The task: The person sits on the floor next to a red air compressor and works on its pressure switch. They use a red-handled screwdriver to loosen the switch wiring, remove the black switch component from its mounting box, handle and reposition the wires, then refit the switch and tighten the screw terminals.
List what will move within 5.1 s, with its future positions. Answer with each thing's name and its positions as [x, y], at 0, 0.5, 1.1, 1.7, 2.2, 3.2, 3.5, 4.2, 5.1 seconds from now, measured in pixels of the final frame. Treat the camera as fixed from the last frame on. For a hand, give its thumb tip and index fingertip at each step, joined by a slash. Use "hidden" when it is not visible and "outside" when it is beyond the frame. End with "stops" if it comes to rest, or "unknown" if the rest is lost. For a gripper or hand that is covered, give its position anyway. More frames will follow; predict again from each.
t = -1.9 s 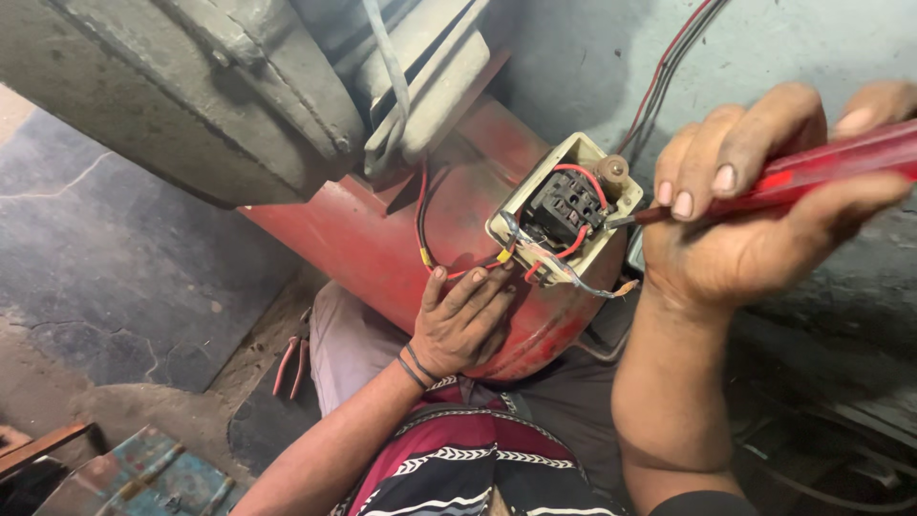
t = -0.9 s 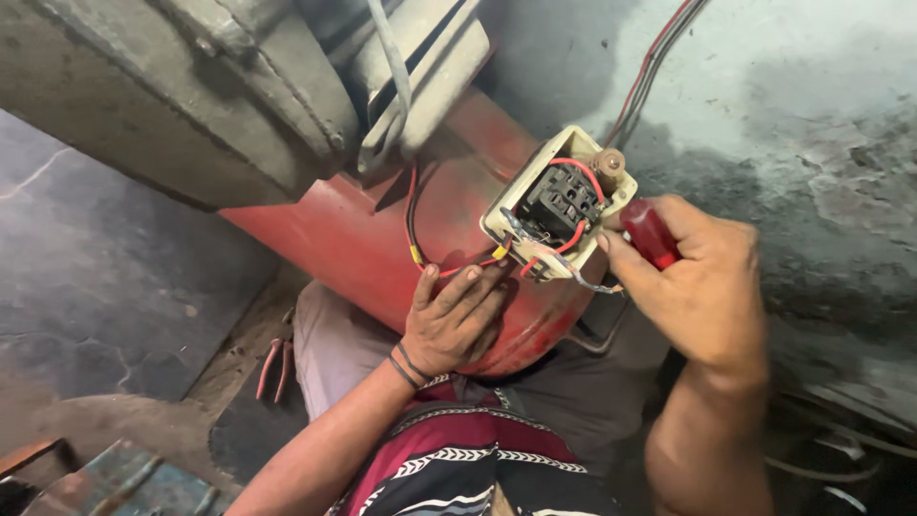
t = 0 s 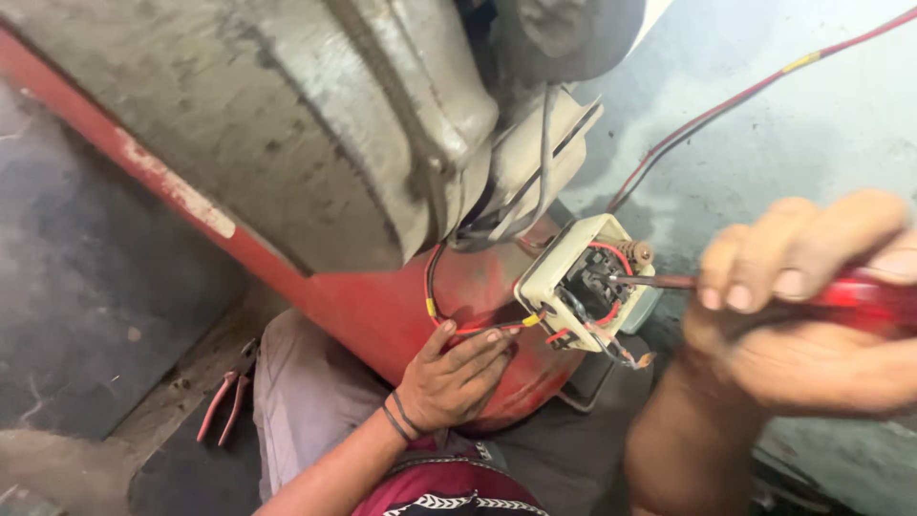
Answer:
red-handled screwdriver: [810, 297] [796, 275] [773, 254] [806, 275] [755, 246] [763, 214] [758, 226] [765, 216] [765, 216]
right hand: outside/[845, 284] outside/[800, 277] outside/[781, 259] outside/[786, 285] outside/[828, 219] outside/[782, 211] outside/[776, 213] outside/[756, 222] [914, 220]/[749, 205]

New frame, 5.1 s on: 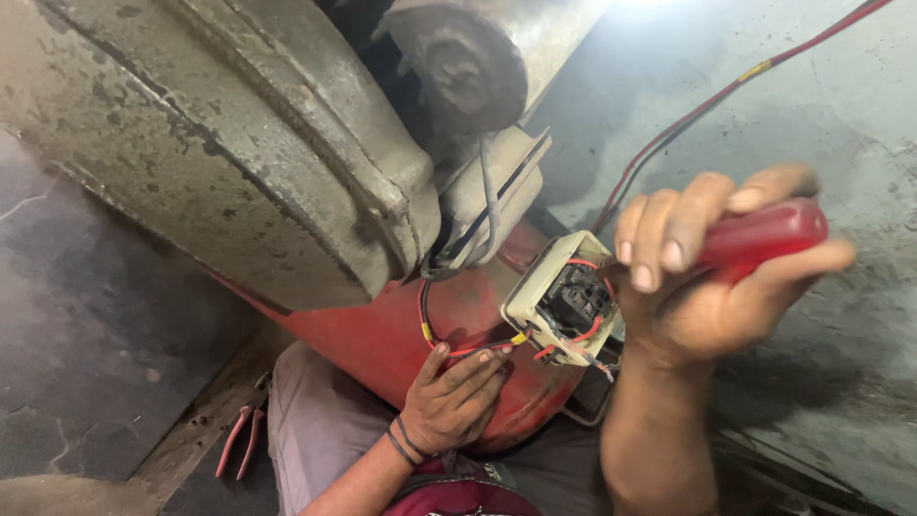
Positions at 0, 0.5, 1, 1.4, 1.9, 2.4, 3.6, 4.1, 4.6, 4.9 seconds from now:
red-handled screwdriver: [731, 241] [760, 255] [749, 250] [728, 251] [739, 261] [739, 247] [738, 258] [744, 260] [824, 270] [718, 320]
right hand: [871, 239]/[713, 232] [914, 261]/[782, 229] outside/[765, 233] [909, 243]/[747, 232] [896, 274]/[763, 221] [869, 252]/[737, 223] [873, 293]/[745, 233] [889, 273]/[732, 245] outside/[826, 258] [652, 312]/[676, 290]

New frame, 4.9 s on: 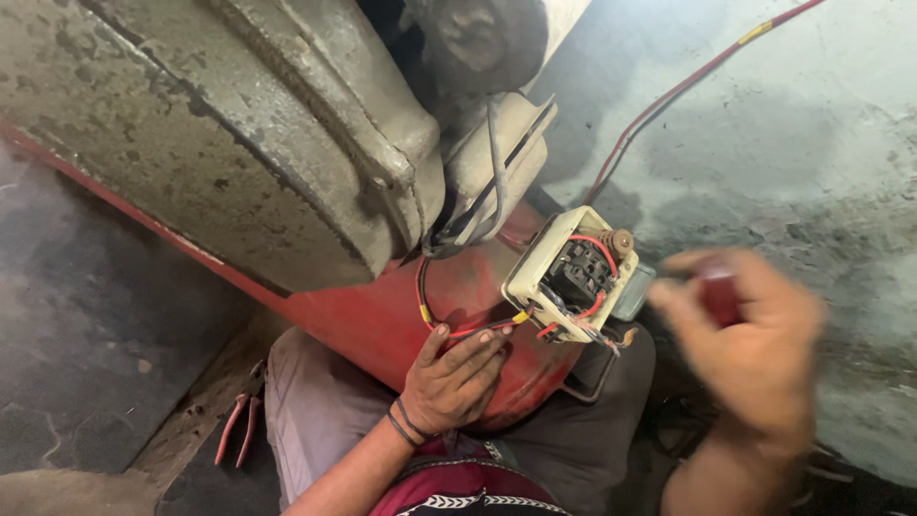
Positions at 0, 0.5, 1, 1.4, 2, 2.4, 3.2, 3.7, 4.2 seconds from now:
red-handled screwdriver: [719, 294] [625, 285] [653, 297] [674, 314] [673, 310] [666, 316] [650, 330] [664, 353] [663, 321]
black switch block with wires: [580, 274] [577, 270] [592, 273] [600, 277] [597, 269] [589, 273] [567, 288] [555, 298] [552, 291]
left hand: [490, 367]/[501, 351] [490, 367]/[502, 349] [491, 365]/[502, 349] [487, 365]/[499, 341] [522, 419]/[535, 392] [557, 350]/[556, 304] [543, 301]/[556, 283] [529, 296]/[545, 299] [530, 295]/[544, 288]
right hand: [653, 288]/[677, 265] [573, 299]/[615, 276] [587, 299]/[620, 272] [599, 303]/[634, 273] [594, 304]/[628, 266] [595, 311]/[634, 267] [588, 325]/[622, 280] [609, 343]/[622, 292] [608, 317]/[616, 276]

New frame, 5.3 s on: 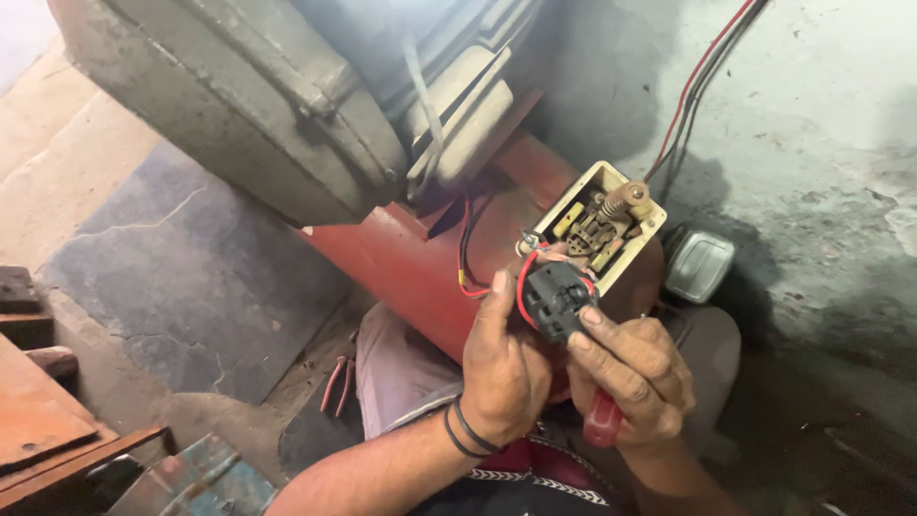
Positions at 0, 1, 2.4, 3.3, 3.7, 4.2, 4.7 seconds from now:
red-handled screwdriver: [603, 417] [599, 388] [607, 369] [616, 382] [618, 369] [612, 370] [629, 363]
black switch block with wires: [557, 298] [555, 302] [567, 302] [556, 308] [540, 305] [539, 304] [547, 306]
left hand: [492, 275]/[553, 254] [487, 276]/[557, 262] [521, 284]/[566, 262] [542, 305]/[563, 260] [540, 312]/[553, 263] [548, 306]/[556, 264] [511, 298]/[557, 256]
right hand: [565, 338]/[576, 339] [560, 340]/[584, 327] [561, 330]/[606, 308] [576, 341]/[598, 299] [572, 332]/[581, 312] [568, 331]/[578, 314] [579, 329]/[592, 309]

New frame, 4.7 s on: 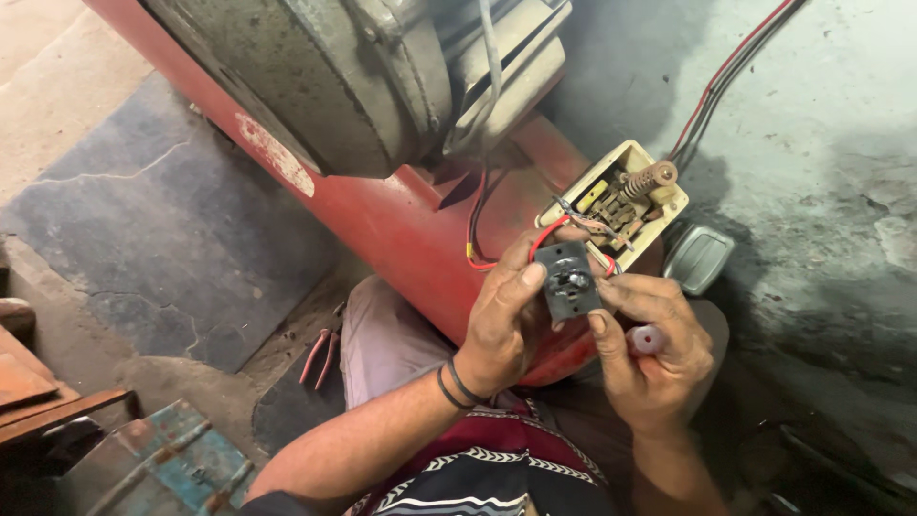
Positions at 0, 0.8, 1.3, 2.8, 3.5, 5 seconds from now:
red-handled screwdriver: [643, 341] [612, 346] [618, 346] [858, 505] [671, 361] [595, 365]
black switch block with wires: [567, 281] [567, 280] [570, 280] [581, 268] [579, 267] [586, 254]
left hand: [536, 269]/[581, 232] [555, 283]/[579, 234] [556, 275]/[579, 237] [567, 270]/[573, 248] [562, 269]/[570, 244] [451, 273]/[468, 305]
right hand: [595, 307]/[610, 287] [577, 314]/[594, 281] [579, 315]/[600, 280] [765, 385]/[809, 384] [635, 321]/[651, 325] [561, 363]/[560, 353]

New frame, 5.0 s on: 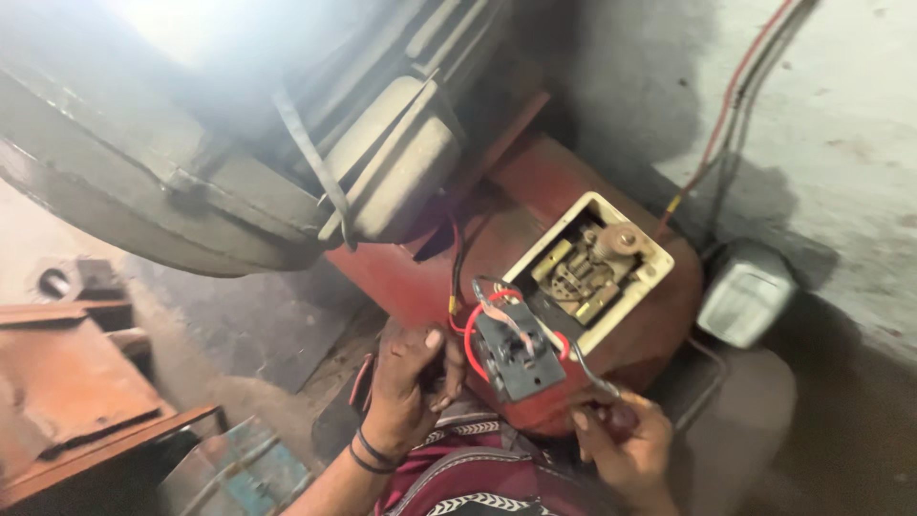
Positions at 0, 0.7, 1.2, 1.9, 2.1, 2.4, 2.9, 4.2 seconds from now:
red-handled screwdriver: [620, 420] [624, 440] [626, 417] [520, 455] [436, 434] [443, 426] [425, 436] [510, 424]
small metal screws: hidden hidden hidden [422, 393] [407, 398] [410, 407] hidden [257, 373]
left hand: [428, 331]/[450, 363] [445, 347]/[460, 365] [450, 339]/[457, 362] [356, 342]/[428, 318] [352, 345]/[421, 325] [344, 355]/[425, 338] [384, 348]/[469, 335] [251, 369]/[187, 376]
right hand: [580, 415]/[579, 403] [594, 425]/[595, 402] [590, 407]/[591, 389] [488, 431]/[492, 419] [424, 414]/[413, 400] [435, 414]/[426, 403] [421, 424]/[405, 407] [484, 418]/[490, 418]

